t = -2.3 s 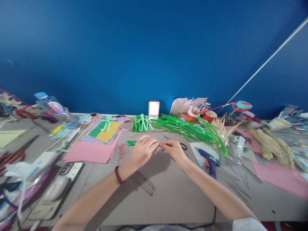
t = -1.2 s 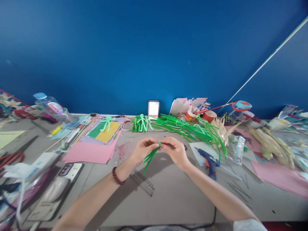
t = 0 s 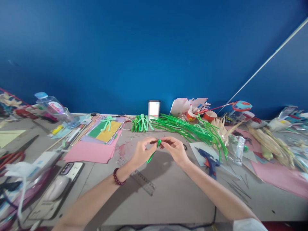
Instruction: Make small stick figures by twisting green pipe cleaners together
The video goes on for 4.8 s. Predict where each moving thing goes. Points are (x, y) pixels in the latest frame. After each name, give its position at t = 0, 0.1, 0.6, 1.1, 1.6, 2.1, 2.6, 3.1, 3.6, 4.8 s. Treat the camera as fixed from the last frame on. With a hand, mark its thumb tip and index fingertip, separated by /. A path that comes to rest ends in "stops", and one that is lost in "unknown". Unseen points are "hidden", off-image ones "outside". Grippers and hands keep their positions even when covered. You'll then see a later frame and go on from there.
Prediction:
green pipe cleaner stick figure: (155, 150) (155, 150) (154, 146) (155, 146) (154, 147) (157, 153) (158, 155) (157, 150) (160, 143) (160, 148)
left hand: (157, 143)/(160, 143) (157, 143)/(160, 143) (155, 144)/(158, 144) (158, 143)/(158, 148) (157, 144)/(159, 148) (161, 145)/(163, 149) (162, 147)/(164, 149) (159, 146)/(160, 144) (152, 143)/(155, 142) (161, 149)/(158, 150)
right hand: (162, 143)/(160, 140) (161, 144)/(160, 141) (161, 145)/(158, 141) (162, 146)/(157, 141) (162, 147)/(156, 142) (162, 145)/(160, 142) (163, 142)/(162, 141) (160, 143)/(160, 142) (160, 145)/(160, 142) (162, 147)/(163, 147)

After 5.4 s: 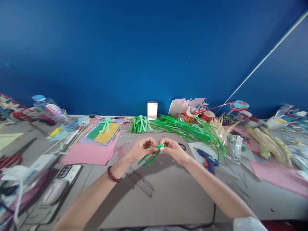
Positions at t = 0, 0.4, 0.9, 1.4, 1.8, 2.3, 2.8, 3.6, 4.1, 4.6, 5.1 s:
green pipe cleaner stick figure: (157, 151) (162, 149) (156, 148) (156, 150) (158, 147) (160, 150) (158, 146) (158, 145) (156, 149) (159, 146) (158, 144)
left hand: (158, 149)/(155, 148) (158, 149)/(156, 147) (152, 148)/(155, 146) (154, 150)/(155, 153) (154, 146)/(155, 149) (154, 145)/(157, 145) (154, 145)/(155, 144) (158, 146)/(156, 147) (158, 147)/(155, 152) (156, 143)/(154, 137) (157, 146)/(158, 141)
right hand: (160, 149)/(162, 147) (163, 148)/(163, 149) (161, 148)/(160, 150) (158, 151)/(159, 153) (161, 148)/(160, 151) (158, 149)/(158, 149) (157, 149)/(160, 148) (159, 148)/(157, 139) (160, 148)/(157, 147) (162, 144)/(160, 145) (162, 146)/(160, 147)

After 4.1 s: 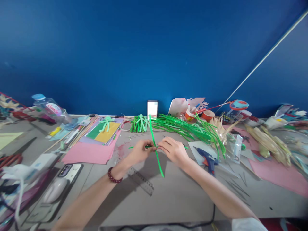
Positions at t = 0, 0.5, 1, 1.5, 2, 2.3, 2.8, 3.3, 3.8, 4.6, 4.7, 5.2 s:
left hand: (158, 146)/(155, 151) (156, 142)/(155, 136) (157, 145)/(158, 140) (157, 144)/(160, 140) (159, 144)/(159, 143) (159, 145)/(158, 141) (159, 144)/(159, 143) (160, 146)/(157, 145) (160, 147)/(160, 150) (157, 146)/(159, 148) (158, 146)/(158, 147) (156, 148)/(156, 150)
right hand: (160, 147)/(157, 146) (162, 143)/(160, 144) (162, 145)/(160, 146) (163, 143)/(161, 144) (161, 143)/(161, 143) (161, 143)/(160, 143) (164, 143)/(162, 143) (162, 144)/(160, 144) (160, 144)/(161, 145) (162, 142)/(164, 141) (162, 142)/(163, 142) (161, 142)/(160, 143)

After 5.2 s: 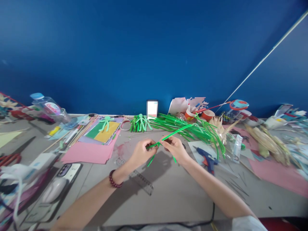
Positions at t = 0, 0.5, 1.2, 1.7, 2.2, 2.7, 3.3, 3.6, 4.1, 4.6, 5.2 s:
green pipe cleaner stick figure: (158, 144) (159, 145) (160, 146) (160, 149) (161, 148) (161, 152) (159, 145) (161, 146) (160, 149) (160, 146) (158, 144)
left hand: (156, 147)/(156, 149) (152, 148)/(154, 150) (158, 145)/(164, 150) (161, 150)/(159, 154) (155, 148)/(159, 148) (159, 152)/(161, 159) (155, 146)/(155, 150) (156, 147)/(157, 146) (160, 150)/(157, 153) (156, 147)/(156, 151) (157, 144)/(155, 150)
right hand: (160, 142)/(160, 142) (161, 140)/(161, 141) (164, 140)/(163, 142) (160, 147)/(160, 146) (158, 143)/(163, 147) (163, 148)/(159, 151) (158, 143)/(162, 147) (158, 142)/(164, 146) (161, 145)/(160, 149) (159, 143)/(163, 146) (161, 142)/(160, 145)

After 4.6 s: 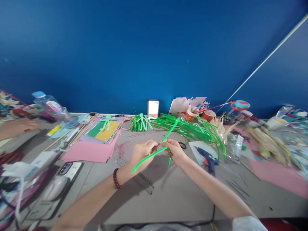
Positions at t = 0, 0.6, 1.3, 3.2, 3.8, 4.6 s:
left hand: (157, 147)/(157, 150) (158, 143)/(156, 149) (160, 147)/(159, 150) (157, 147)/(156, 151) (155, 140)/(155, 144) (160, 145)/(158, 144)

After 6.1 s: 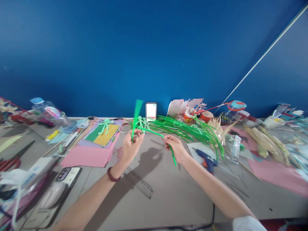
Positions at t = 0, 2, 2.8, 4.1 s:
green pipe cleaner stick figure: (150, 132) (152, 140) (156, 144) (153, 150)
right hand: (163, 138)/(164, 141) (159, 146)/(160, 151) (155, 148)/(153, 153) (158, 146)/(155, 144)

